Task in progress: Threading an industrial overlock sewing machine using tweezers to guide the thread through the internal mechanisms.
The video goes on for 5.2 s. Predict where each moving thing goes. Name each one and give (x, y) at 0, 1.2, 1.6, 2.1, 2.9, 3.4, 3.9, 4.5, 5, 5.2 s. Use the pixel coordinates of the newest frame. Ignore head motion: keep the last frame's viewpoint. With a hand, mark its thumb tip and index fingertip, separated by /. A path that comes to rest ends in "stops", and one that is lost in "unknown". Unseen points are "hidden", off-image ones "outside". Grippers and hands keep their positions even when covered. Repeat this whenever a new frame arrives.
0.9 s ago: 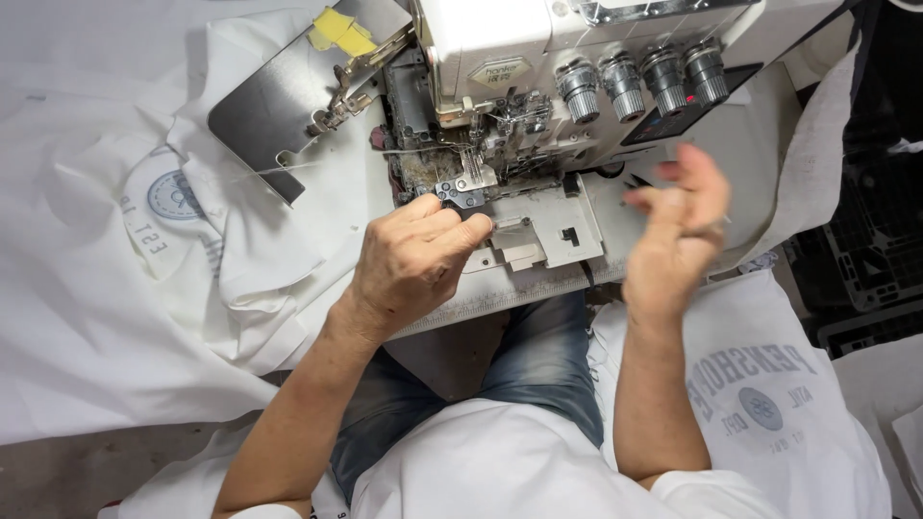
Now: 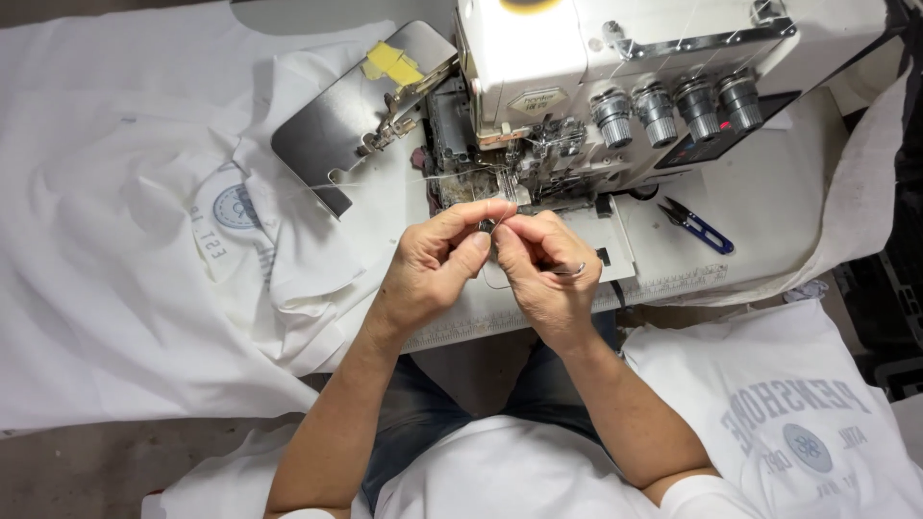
metal tweezers: (567, 270) (580, 230) (595, 224) (576, 246) (590, 248) (558, 286) (605, 236) (510, 296) (443, 337) (419, 352)
white sewing thread: (499, 221) (509, 227) (509, 234) (498, 239) (499, 248) (492, 244) (512, 230) (438, 260) (405, 265) (454, 231)
left hand: (488, 233)/(512, 203) (504, 233)/(508, 221) (500, 236)/(502, 238) (496, 239)/(496, 241) (503, 246)/(504, 247) (493, 240)/(493, 235) (495, 235)/(497, 229) (301, 287)/(277, 248) (292, 335)/(304, 324) (446, 252)/(455, 253)
right hand: (496, 227)/(500, 224) (511, 223)/(508, 241) (536, 203)/(515, 221) (498, 239)/(500, 219) (522, 219)/(523, 199) (497, 238)/(492, 234) (546, 216)/(542, 222) (444, 280)/(437, 266) (386, 315)/(362, 318) (405, 353)/(383, 355)

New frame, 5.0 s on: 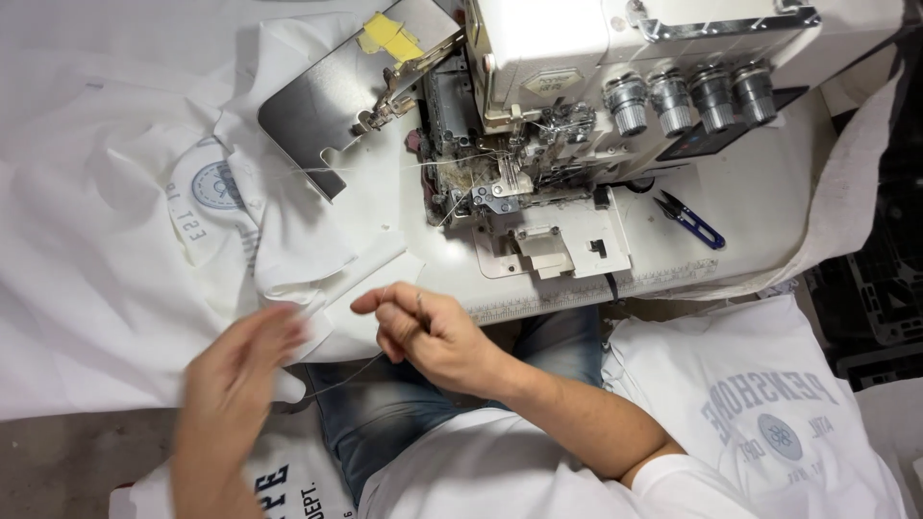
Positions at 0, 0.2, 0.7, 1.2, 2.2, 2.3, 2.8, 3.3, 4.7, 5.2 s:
metal tweezers: (442, 332) (417, 347) hidden hidden hidden hidden (673, 217) (643, 222) (579, 215) (565, 186)
white sewing thread: (404, 257) (456, 223) (449, 203) (461, 193) (454, 196) (456, 163) (484, 166) (490, 179) (493, 175) (480, 166)
left hand: (284, 328)/(297, 316) (448, 244)/(455, 246) (390, 165)/(403, 179) (453, 190)/(460, 202) (450, 185)/(447, 189) (431, 177)/(432, 189) (485, 186)/(481, 163) (490, 171)/(490, 169) (485, 176)/(486, 175) (476, 171)/(476, 173)
right hand: (385, 308)/(358, 311) (403, 347)/(379, 350) (779, 101)/(774, 111) (739, 89)/(762, 105) (745, 84)/(739, 98) (754, 91)/(750, 104) (727, 202)/(704, 202) (674, 199)/(653, 207) (568, 209)/(561, 191) (565, 188)/(549, 173)

